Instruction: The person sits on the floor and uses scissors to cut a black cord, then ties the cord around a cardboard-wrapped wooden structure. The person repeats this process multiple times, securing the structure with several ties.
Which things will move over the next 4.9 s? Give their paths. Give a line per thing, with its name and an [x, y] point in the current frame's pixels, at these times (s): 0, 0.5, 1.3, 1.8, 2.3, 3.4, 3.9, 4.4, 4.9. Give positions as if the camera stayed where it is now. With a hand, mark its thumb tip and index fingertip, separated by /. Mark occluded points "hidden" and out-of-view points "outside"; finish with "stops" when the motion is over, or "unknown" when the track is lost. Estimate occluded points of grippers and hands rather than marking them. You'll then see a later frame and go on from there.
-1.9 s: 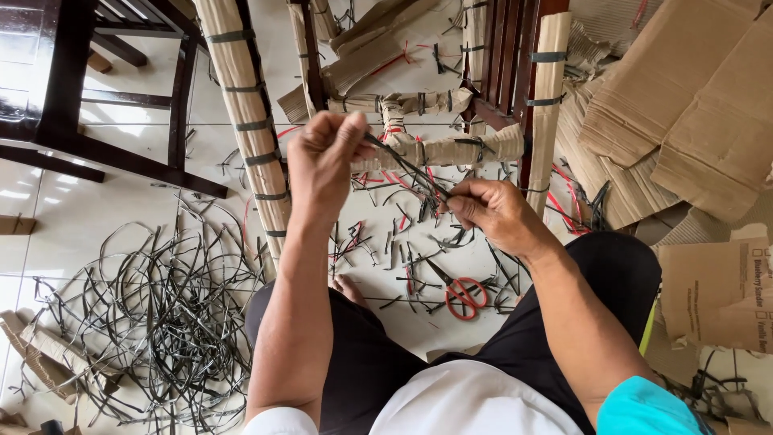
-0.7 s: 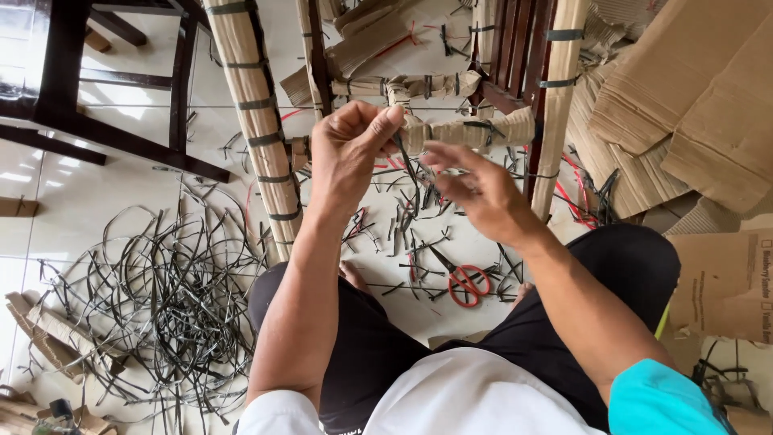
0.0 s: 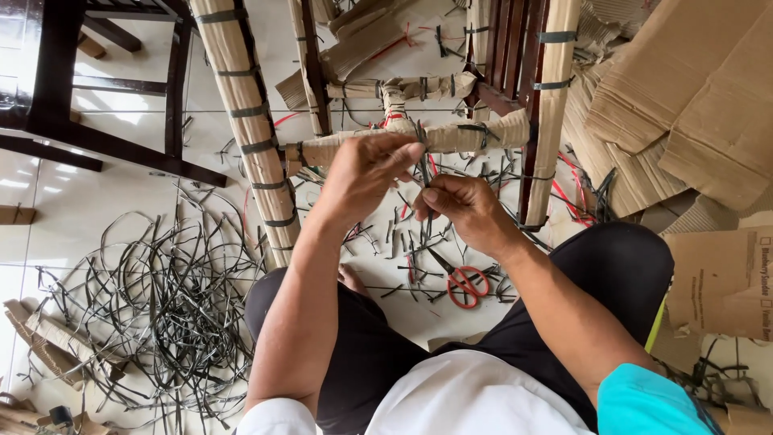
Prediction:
black cord: [425, 173] [431, 173] [452, 181] [408, 185] [473, 169] [432, 174] [392, 150] [370, 168] [383, 173]
left hand: [421, 147]/[421, 148] [425, 136]/[419, 152] [434, 183]/[442, 180] [398, 135]/[397, 137] [457, 183]/[457, 178] [439, 133]/[442, 130] [313, 92]/[332, 84] [304, 91]/[310, 92] [355, 101]/[351, 117]
right hand: [421, 193]/[416, 208] [435, 180]/[426, 185] [497, 144]/[482, 147] [494, 150]/[476, 160] [488, 147]/[471, 142] [439, 182]/[422, 181] [449, 182]/[422, 210] [416, 223]/[433, 250] [409, 216]/[403, 191]

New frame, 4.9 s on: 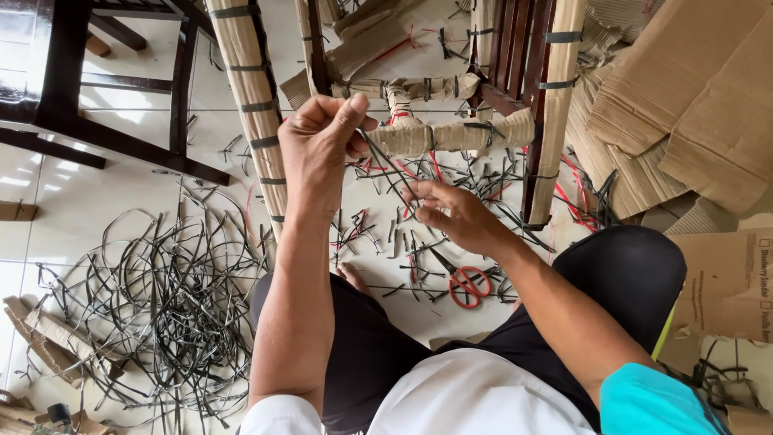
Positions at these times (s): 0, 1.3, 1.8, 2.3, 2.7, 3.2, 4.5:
black cord: [389, 169] [415, 136] [372, 152] [389, 177] [397, 143] [382, 139] [388, 152]
left hand: [364, 97]/[360, 113] [364, 178]/[369, 175] [368, 191]/[363, 158] [362, 227]/[360, 218] [368, 159]/[314, 115] [372, 129]/[365, 94] [370, 160]/[380, 167]
right hand: [414, 212]/[408, 188] [433, 160]/[430, 182] [394, 141]/[399, 171] [409, 144]/[414, 173] [407, 147]/[415, 173] [394, 152]/[403, 175] [389, 159]/[391, 177]

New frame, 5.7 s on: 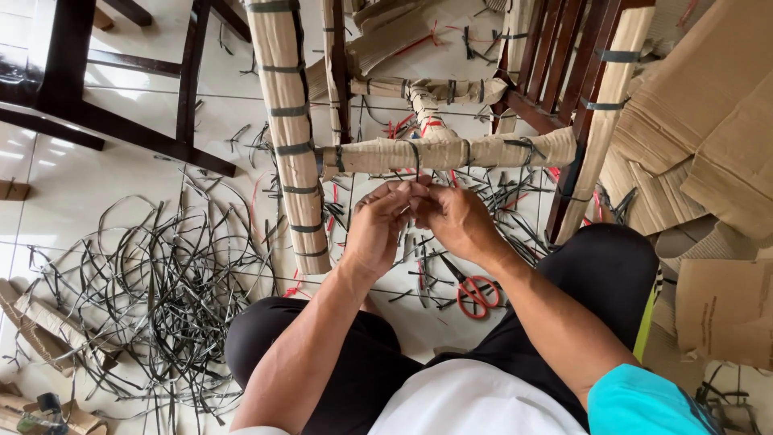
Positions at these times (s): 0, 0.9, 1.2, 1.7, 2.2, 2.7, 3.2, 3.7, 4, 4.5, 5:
black cord: [418, 173] [417, 174] [408, 174] [409, 173] [399, 171] stops
left hand: [409, 185]/[417, 188] [412, 182]/[420, 183] [407, 180]/[407, 189] [405, 178]/[408, 191] [392, 180]/[392, 191] [406, 181]/[406, 185] [405, 176]/[408, 181] [389, 192]/[391, 188] [404, 188]/[410, 190] [411, 192]/[417, 179] [401, 181]/[405, 181]
right hand: [410, 205]/[412, 218] [410, 197]/[414, 212] [407, 203]/[414, 224] [415, 184]/[413, 200] [419, 177]/[410, 167] [407, 165]/[406, 173] [402, 123]/[406, 138] [419, 129]/[420, 145] [415, 143]/[415, 161] [421, 184]/[423, 194] [416, 176]/[418, 178]

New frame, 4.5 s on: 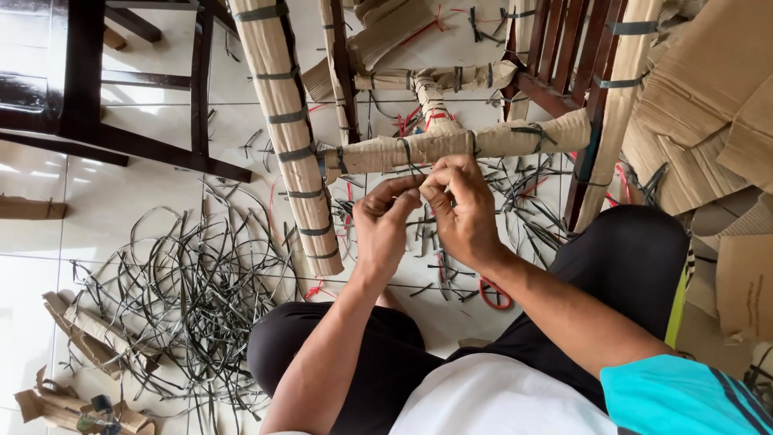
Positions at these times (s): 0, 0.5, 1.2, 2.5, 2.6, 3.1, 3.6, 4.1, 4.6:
red-handled scissors: [493, 290] [493, 290] [493, 290] [493, 290] [493, 290] [493, 290] [493, 278] [492, 273] [490, 271]
left hand: [419, 189]/[424, 175] [409, 178]/[414, 177] [404, 180]/[389, 175] [408, 179]/[409, 172] [407, 169]/[425, 167] [411, 171]/[425, 171] [416, 181]/[428, 179] [435, 177]/[428, 188] [406, 183]/[415, 190]
right hand: [428, 181]/[431, 190] [423, 173]/[425, 174] [426, 177]/[422, 180] [421, 169]/[422, 174] [424, 174]/[425, 180] [447, 237]/[450, 239] [504, 286]/[506, 275] [497, 273]/[501, 266] [495, 286]/[494, 267]

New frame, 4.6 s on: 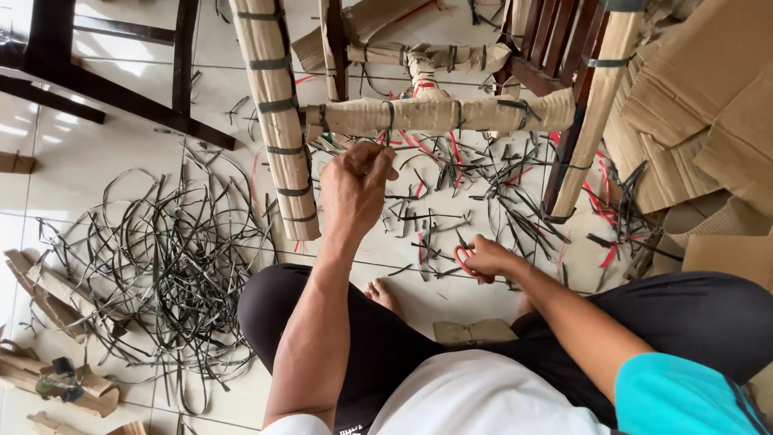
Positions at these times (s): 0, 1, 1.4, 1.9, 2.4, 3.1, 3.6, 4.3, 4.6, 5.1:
black cord: [389, 137] [389, 136] [389, 137] [390, 138] [405, 192] [419, 192] [491, 179] [521, 159] [523, 148] [519, 126]
red-handled scissors: [469, 255] [451, 195] [450, 190] [451, 191] [457, 248] [470, 257] stops
left hand: [388, 150]/[396, 159] [385, 163]/[394, 159] [387, 163]/[395, 163] [389, 167]/[398, 167] [416, 170]/[413, 167] [431, 164]/[423, 170] [447, 190]/[448, 206] [517, 155]/[526, 151] [550, 85]/[557, 80] [526, 103]/[514, 104]
right hand: [472, 269]/[473, 252] [469, 229]/[443, 184] [452, 221]/[437, 177] [448, 207]/[439, 175] [448, 257]/[460, 243] [422, 211]/[418, 196] [529, 152]/[514, 164] [522, 173]/[512, 183] [519, 164]/[505, 173] [526, 128]/[522, 139]

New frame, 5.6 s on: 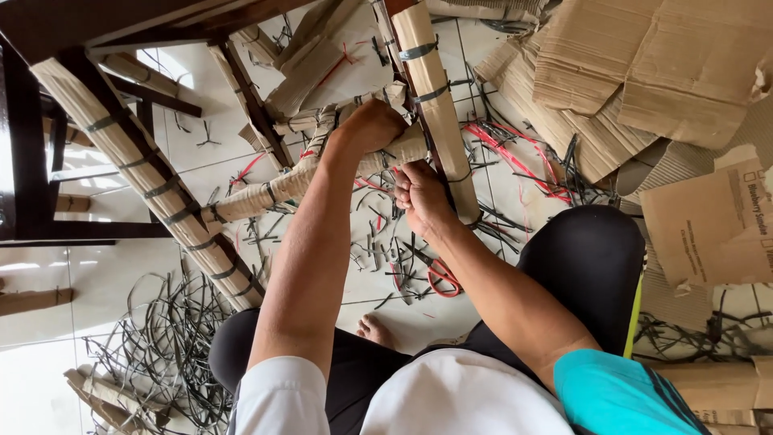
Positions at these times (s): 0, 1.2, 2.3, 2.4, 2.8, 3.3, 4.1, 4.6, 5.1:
black cord: [396, 160] [426, 169] [429, 156] [427, 159] [415, 161] [415, 158] [409, 156] stops
left hand: [374, 130]/[376, 141] [423, 159]/[430, 149] [412, 177]/[413, 173] [411, 180]/[414, 178] [417, 173]/[420, 173] [414, 172]/[419, 175] [396, 173]/[403, 166] [413, 174]/[419, 161] [405, 172]/[399, 154]
right hand: [403, 156]/[406, 171] [437, 165]/[429, 168] [454, 142]/[449, 146] [446, 142]/[444, 147] [429, 162]/[430, 174] [427, 188]/[419, 178] [433, 183]/[422, 166] [436, 178]/[422, 162] [436, 172]/[415, 155]

